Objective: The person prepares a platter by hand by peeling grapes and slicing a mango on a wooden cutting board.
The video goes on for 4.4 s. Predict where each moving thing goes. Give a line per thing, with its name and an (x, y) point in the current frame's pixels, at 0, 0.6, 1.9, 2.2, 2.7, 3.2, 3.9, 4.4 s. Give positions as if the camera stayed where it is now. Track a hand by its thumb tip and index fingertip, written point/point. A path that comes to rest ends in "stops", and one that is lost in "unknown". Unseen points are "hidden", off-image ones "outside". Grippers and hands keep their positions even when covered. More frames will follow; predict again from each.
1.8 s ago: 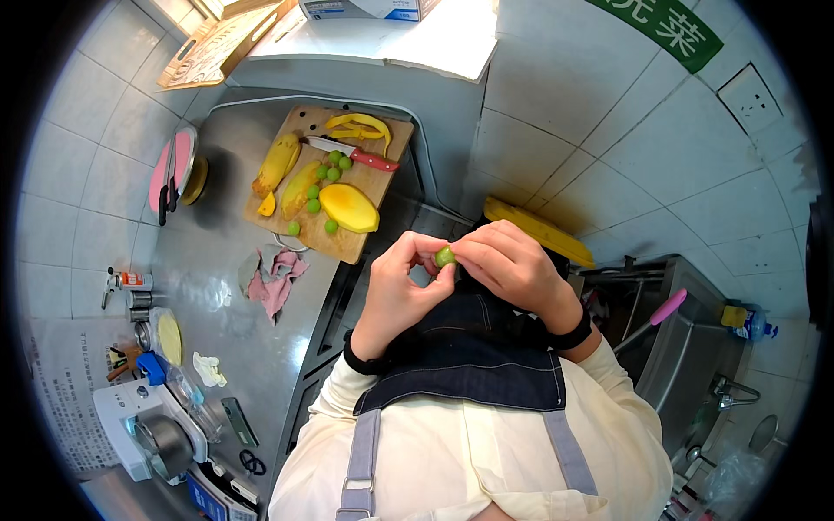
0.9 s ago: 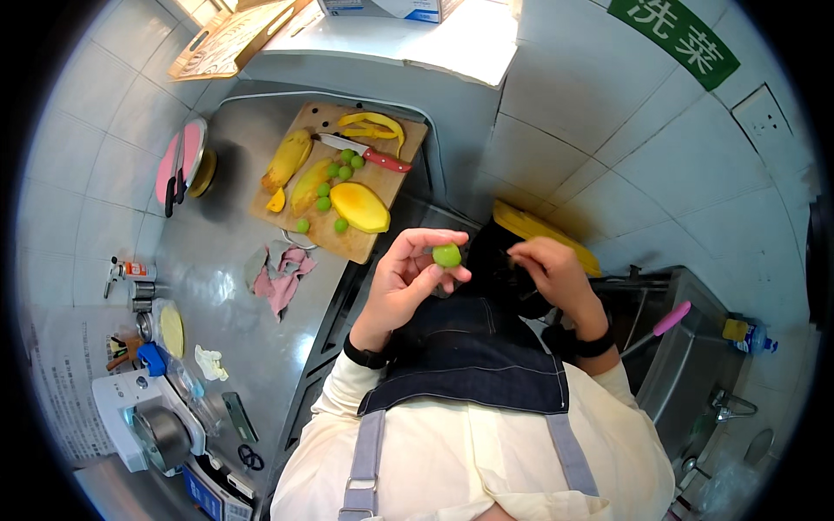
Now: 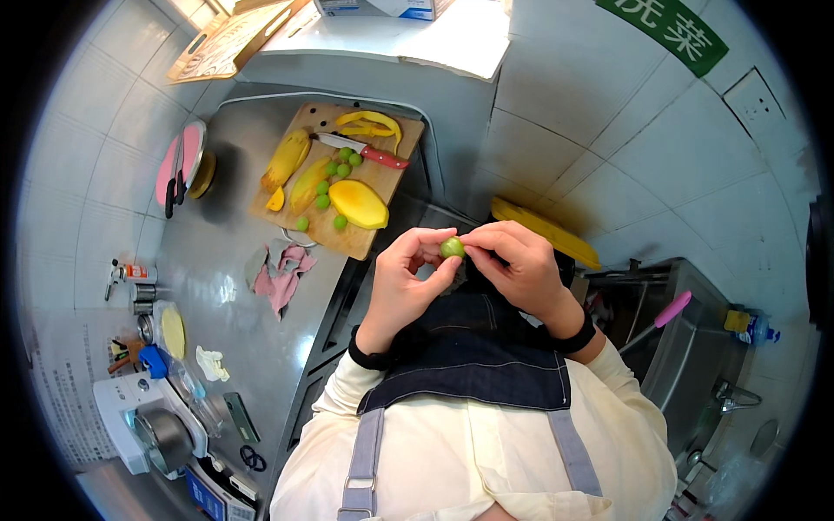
green grape: (451, 247) (457, 253) (467, 254) (462, 244) (451, 243) (474, 250) stops
left hand: (456, 261)/(451, 234) (460, 268)/(455, 236) (462, 267)/(464, 243) (467, 258)/(457, 226) (452, 251)/(454, 224) (478, 264)/(480, 229) (472, 266)/(471, 238) (467, 260)/(477, 231)
right hand: (470, 251)/(469, 240) (477, 253)/(479, 245) (479, 249)/(482, 242) (476, 242)/(482, 234) (522, 250)/(524, 241) (515, 258)/(516, 240) (478, 260)/(481, 248) (484, 248)/(489, 241)

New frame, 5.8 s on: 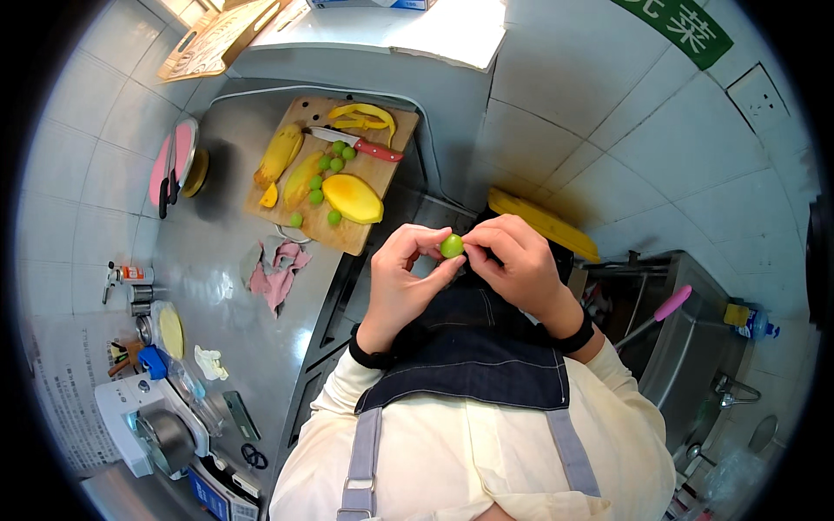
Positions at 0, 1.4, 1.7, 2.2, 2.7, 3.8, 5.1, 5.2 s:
green grape: (451, 246) (456, 248) (439, 243) (360, 320) (298, 379) (300, 415) (330, 406) (341, 402)
left hand: (456, 262)/(449, 232) (458, 259)/(453, 234) (447, 251)/(436, 234) (367, 326)/(353, 318) (307, 385)/(292, 371) (318, 412)/(292, 407) (344, 413)/(312, 399) (354, 408)/(330, 399)
right hand: (469, 247)/(473, 240) (476, 253)/(476, 242) (456, 240)/(454, 235) (369, 305)/(364, 304) (445, 265)/(449, 259) (312, 417)/(301, 416) (451, 340)/(444, 329) (395, 384)/(386, 381)

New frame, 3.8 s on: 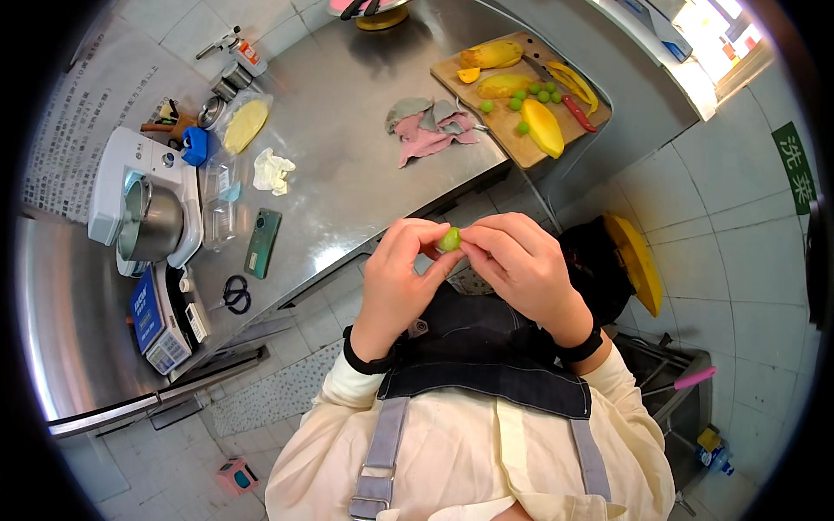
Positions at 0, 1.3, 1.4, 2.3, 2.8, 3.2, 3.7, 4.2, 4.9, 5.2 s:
green grape: (448, 240) (501, 246) (508, 252) (493, 252) (470, 236) (446, 242) (419, 249) (438, 243) (482, 232) (525, 219)
left hand: (458, 253)/(444, 226) (503, 266)/(496, 225) (509, 269)/(506, 239) (489, 266)/(488, 239) (470, 248)/(467, 226) (434, 233)/(431, 217) (420, 256)/(416, 242) (424, 248)/(417, 229) (480, 250)/(470, 219) (521, 238)/(518, 210)
right hand: (468, 247)/(472, 234) (592, 273)/(599, 256) (558, 270)/(566, 257) (510, 253)/(518, 247) (579, 261)/(575, 243) (537, 293)/(512, 269) (474, 293)/(469, 306) (468, 281)/(489, 285) (523, 246)/(528, 231) (541, 232)/(549, 217)

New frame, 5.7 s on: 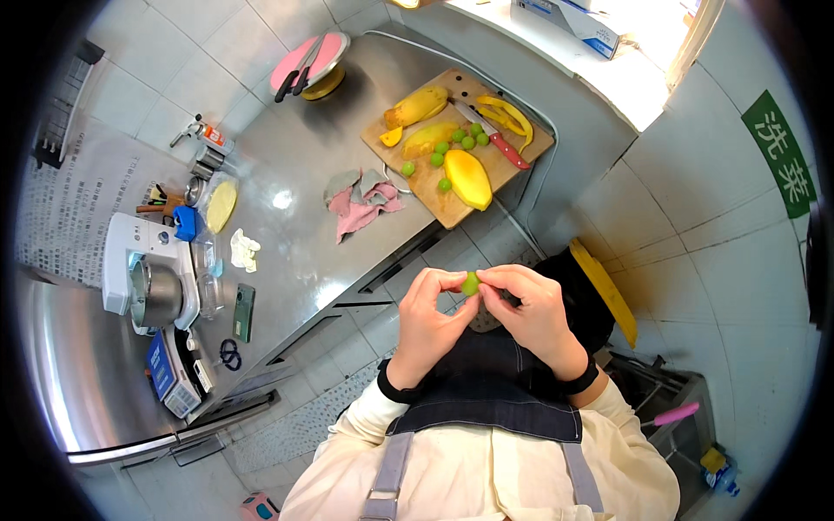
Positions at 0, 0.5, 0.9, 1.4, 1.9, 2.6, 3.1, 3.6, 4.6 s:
green grape: (469, 284) (520, 273) (516, 270) (510, 269) (508, 257) (508, 260) (516, 257) (521, 267) (515, 277)
left hand: (473, 295)/(461, 279) (522, 282)/(506, 269) (518, 280)/(506, 264) (509, 280)/(502, 262) (509, 276)/(503, 248) (501, 262)/(506, 247) (509, 261)/(511, 247) (521, 276)/(517, 256) (517, 289)/(512, 267)
right hand: (483, 289)/(484, 275) (535, 272)/(534, 260) (534, 272)/(534, 262) (524, 268)/(529, 262) (523, 256)/(525, 251) (547, 271)/(548, 261) (575, 283)/(573, 265) (573, 284)/(574, 272) (529, 282)/(534, 274)

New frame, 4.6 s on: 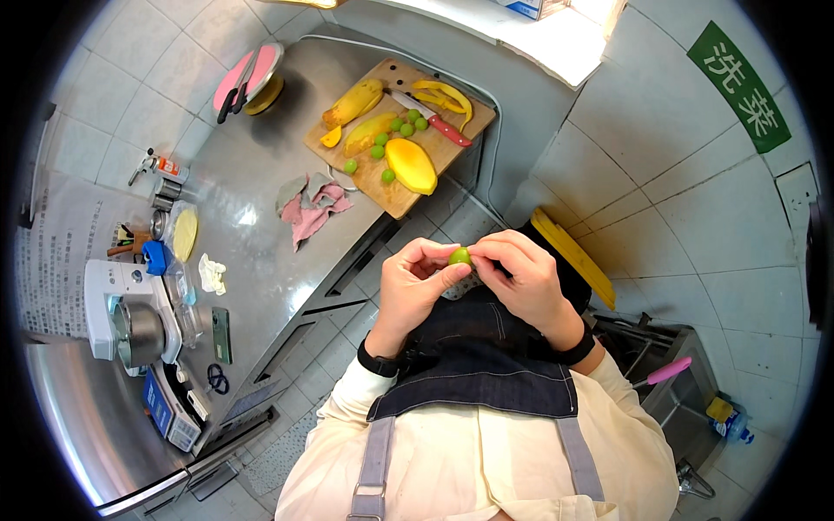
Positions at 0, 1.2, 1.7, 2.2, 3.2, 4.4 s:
green grape: (460, 258) (472, 255) (464, 259) (469, 264) (482, 284) (463, 242)
left hand: (465, 269)/(457, 248) (473, 268)/(476, 234) (467, 269)/(462, 246) (469, 274)/(466, 250) (474, 296)/(484, 269) (456, 251)/(456, 227)
right hand: (476, 260)/(479, 251) (490, 266)/(491, 249) (482, 266)/(486, 256) (486, 264)/(492, 263) (501, 282)/(505, 278) (493, 253)/(495, 241)

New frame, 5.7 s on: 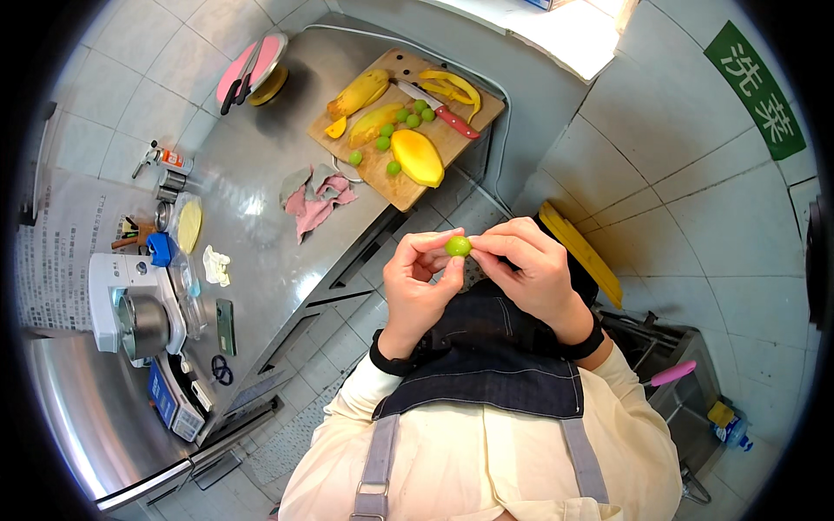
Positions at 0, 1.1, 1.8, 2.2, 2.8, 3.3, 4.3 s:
green grape: (457, 246) (470, 257) (470, 261) (472, 267) (472, 272) (470, 258) (378, 194)
left hand: (461, 261)/(449, 238) (465, 272)/(467, 240) (471, 275)/(458, 240) (471, 277)/(469, 255) (472, 283)/(470, 254) (469, 274)/(450, 229) (387, 195)/(373, 185)
right hand: (477, 254)/(482, 244) (493, 256)/(499, 252) (486, 271)/(491, 258) (486, 274)/(492, 260) (486, 277)/(492, 270) (486, 277)/(496, 268) (562, 285)/(565, 265)

